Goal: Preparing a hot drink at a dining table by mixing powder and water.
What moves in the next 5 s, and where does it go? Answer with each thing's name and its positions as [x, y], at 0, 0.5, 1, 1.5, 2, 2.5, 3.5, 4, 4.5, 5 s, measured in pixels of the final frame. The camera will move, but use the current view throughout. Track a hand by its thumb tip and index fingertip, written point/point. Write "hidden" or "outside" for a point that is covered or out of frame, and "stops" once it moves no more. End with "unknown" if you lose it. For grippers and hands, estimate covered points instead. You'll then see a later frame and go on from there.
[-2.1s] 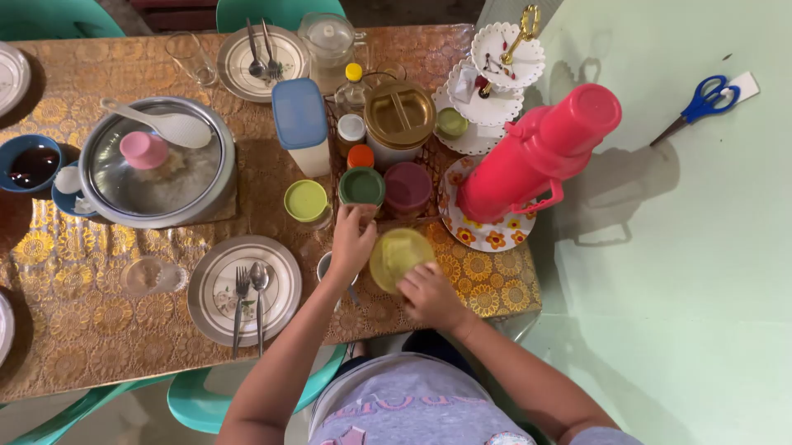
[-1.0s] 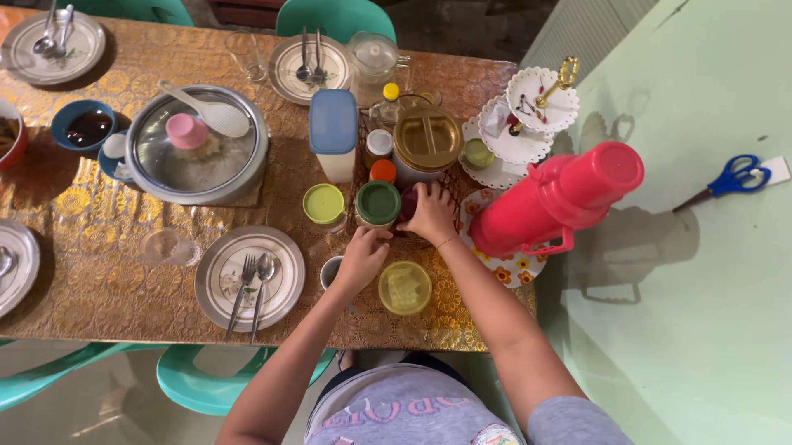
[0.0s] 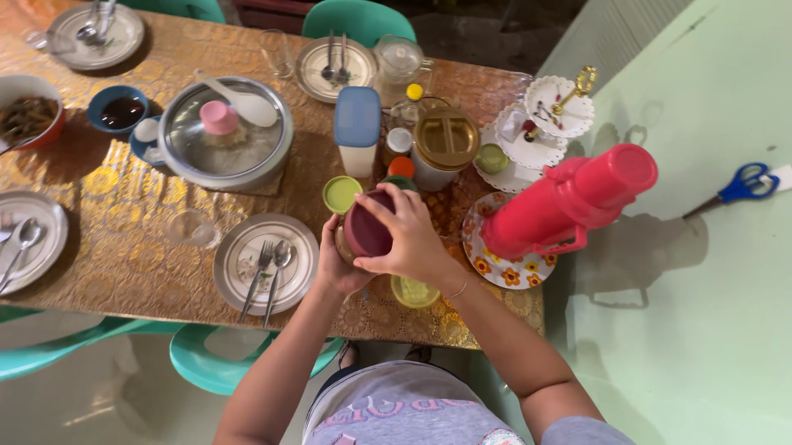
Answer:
glass jar of brown powder: [361, 237] [333, 269] [342, 295] [327, 271] [289, 269] [297, 270] [331, 265] [334, 263] [331, 264] [323, 260]
maroon jar lid: [372, 226] [332, 265] [341, 295] [349, 234] [308, 230] [305, 232] [334, 219] [335, 216] [334, 217] [326, 218]
metal teaspoon: hidden hidden hidden hidden [363, 274] [368, 259] [349, 248] [350, 250] [361, 242] [375, 237]
left hand: [333, 217]/[372, 210] [315, 230]/[352, 233] [327, 250]/[354, 236] [303, 242]/[348, 240] [261, 252]/[303, 238] [260, 262]/[297, 243] [286, 250]/[326, 238] [289, 249]/[328, 236] [289, 250]/[327, 236] [281, 253]/[319, 236]
right hand: [360, 265]/[357, 198] [343, 310]/[304, 254] [374, 333]/[302, 303] [368, 251]/[344, 217] [377, 305]/[357, 286] [391, 254]/[387, 253] [390, 226]/[377, 235] [386, 234]/[373, 241] [408, 221]/[395, 227] [429, 214]/[418, 218]

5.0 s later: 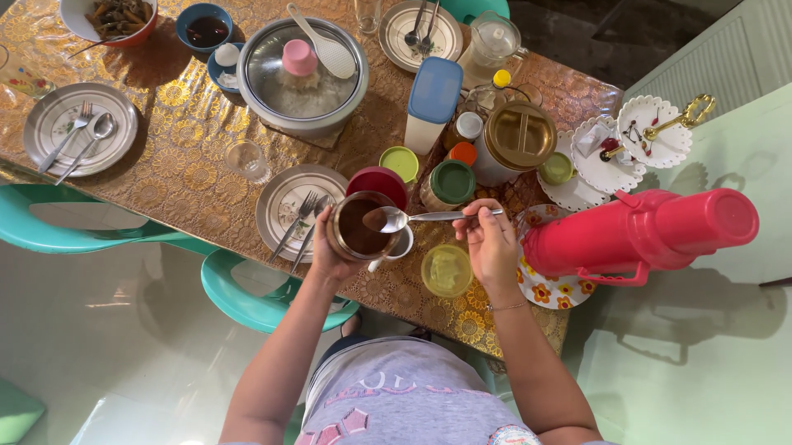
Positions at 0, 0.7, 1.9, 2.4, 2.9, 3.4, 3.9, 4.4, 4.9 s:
glass jar of brown powder: [365, 226] [312, 239] [437, 271] [459, 294] [474, 262] [480, 244] [490, 208] [466, 209] [467, 215]
maroon jar lid: [379, 185] [332, 204] [485, 258] [478, 289] [502, 259] [509, 238] [500, 200] [469, 204] [469, 209]
metal teaspoon: [424, 218] [417, 236] hidden [406, 243] stops
left hand: [326, 208]/[365, 202] [284, 226]/[322, 211] [432, 240]/[472, 259] [466, 252]/[498, 284] [464, 232]/[488, 248] [463, 216]/[493, 226] [453, 181]/[458, 164] [455, 200]/[456, 188] [464, 182]/[460, 132]
right hand: [486, 210]/[473, 211] [443, 235]/[432, 236] [502, 301]/[484, 229] [479, 347]/[481, 256] [479, 285]/[521, 230] [487, 260]/[531, 207] [478, 213]/[521, 173] [450, 224]/[480, 179] [502, 155]/[516, 149]

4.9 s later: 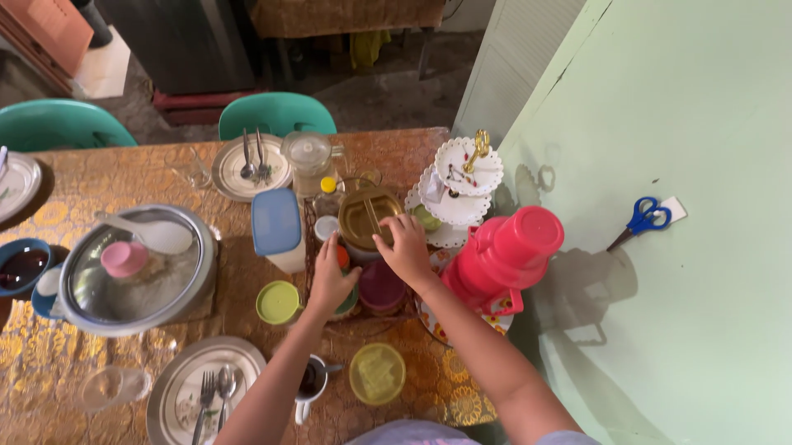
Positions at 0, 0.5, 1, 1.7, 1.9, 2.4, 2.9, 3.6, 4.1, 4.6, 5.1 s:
gold canister lid: [371, 218] [372, 213] [375, 212] [376, 211] [377, 213] [377, 213] [387, 278] [384, 290] [389, 291] stops
blue and white sachet: hidden hidden hidden hidden hidden hidden [377, 222] [387, 231] [376, 213] [378, 196] [387, 263]
left hand: [359, 270]/[332, 230] [381, 251]/[334, 206] [381, 251]/[329, 207] [384, 252]/[335, 207] [384, 252]/[334, 207] [384, 253]/[333, 210] [350, 239]/[332, 204] [382, 226]/[397, 221] [371, 197]/[372, 193] [367, 169]/[362, 163] [373, 238]/[382, 212]
right hand: [375, 236]/[383, 225] [366, 223]/[375, 202] [375, 222]/[378, 201] [381, 209]/[367, 199] [370, 210]/[393, 208] [384, 213]/[375, 206] [397, 279]/[386, 271] [392, 266]/[386, 259] [405, 253]/[402, 248] [384, 219]/[391, 199] [386, 258]/[381, 243]

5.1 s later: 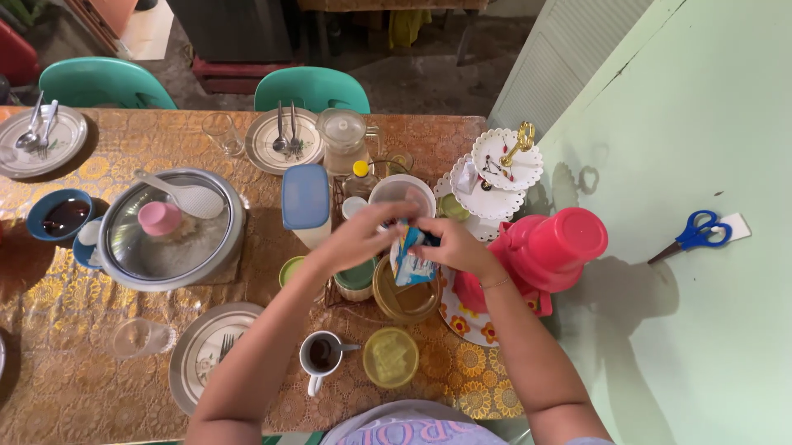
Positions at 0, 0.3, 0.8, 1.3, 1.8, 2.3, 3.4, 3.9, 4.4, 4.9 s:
blue and white sachet: [413, 258] [415, 271] [396, 276] [384, 277] [384, 277] [373, 268] [376, 239] [385, 236] [396, 257] [420, 266]
blue and white sachet: hidden hidden [425, 276] [422, 277] [415, 273] [416, 262] [426, 199] [397, 214] stops
left hand: [402, 231]/[414, 206] [413, 251]/[404, 248] [409, 247]/[402, 257] [409, 282]/[402, 258] [405, 270]/[412, 259] [401, 282]/[395, 250] [360, 213]/[368, 215] [361, 221]/[373, 215] [349, 233]/[346, 216] [338, 238]/[337, 222]
right hand: [413, 252]/[408, 237] [417, 261]/[415, 252] [416, 266]/[421, 257] [414, 285]/[415, 265] [413, 278]/[421, 268] [410, 290]/[415, 259] [426, 182]/[428, 181] [399, 237]/[406, 247] [423, 249]/[423, 256] [418, 266]/[422, 268]

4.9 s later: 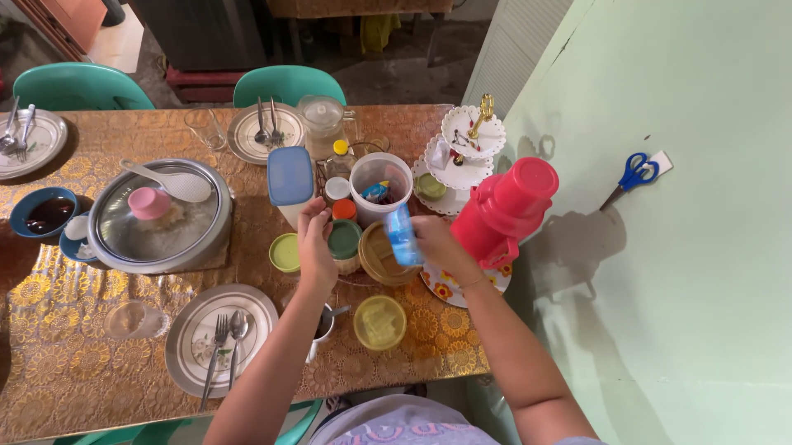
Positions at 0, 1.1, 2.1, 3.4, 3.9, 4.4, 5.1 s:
blue and white sachet: [402, 236] [394, 243] [562, 248] [496, 250] [376, 286] [354, 275] [354, 252]
blue-handled scissors: [631, 178] [631, 178] [631, 178] [565, 223] [399, 254] [366, 252] [397, 297]
left hand: [322, 214]/[321, 200] [411, 272]/[405, 212] [577, 283]/[575, 227] [508, 295]/[525, 219] [394, 321]/[397, 250] [379, 303]/[366, 243] [382, 266]/[337, 226]
right hand: [400, 236]/[404, 239] [420, 249]/[427, 189] [599, 215]/[570, 203] [576, 192]/[561, 183] [400, 236]/[413, 235] [382, 269]/[388, 256] [409, 329]/[429, 303]

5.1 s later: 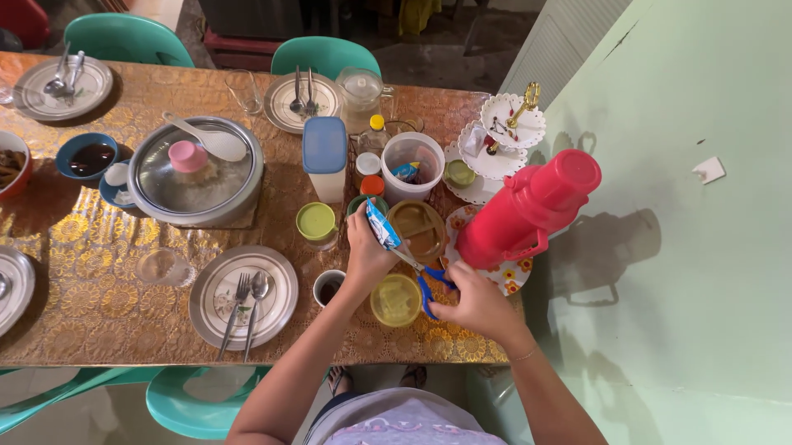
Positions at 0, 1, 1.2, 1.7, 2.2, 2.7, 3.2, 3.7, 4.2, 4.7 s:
blue and white sachet: [382, 226] [400, 234] [401, 234] [412, 242] [419, 247] [424, 252] [417, 252] [535, 272] [568, 268] [518, 261]
blue-handled scissors: [423, 274] [429, 272] [430, 272] [430, 270] [431, 267] [432, 264] [476, 243] [655, 192] [655, 171] [712, 176]
left hand: [409, 243]/[369, 198] [413, 255]/[384, 206] [413, 255]/[383, 208] [425, 262]/[394, 215] [429, 270]/[403, 222] [431, 282]/[407, 230] [430, 275]/[411, 225] [556, 306]/[547, 243] [586, 301]/[583, 245] [533, 295]/[530, 238]
right hand: [431, 308]/[452, 285] [434, 296]/[454, 288] [437, 295]/[454, 292] [435, 294]/[454, 293] [435, 288]/[454, 289] [438, 284]/[451, 287] [479, 264]/[487, 256] [656, 214]/[679, 212] [663, 184]/[679, 178] [651, 187]/[662, 197]

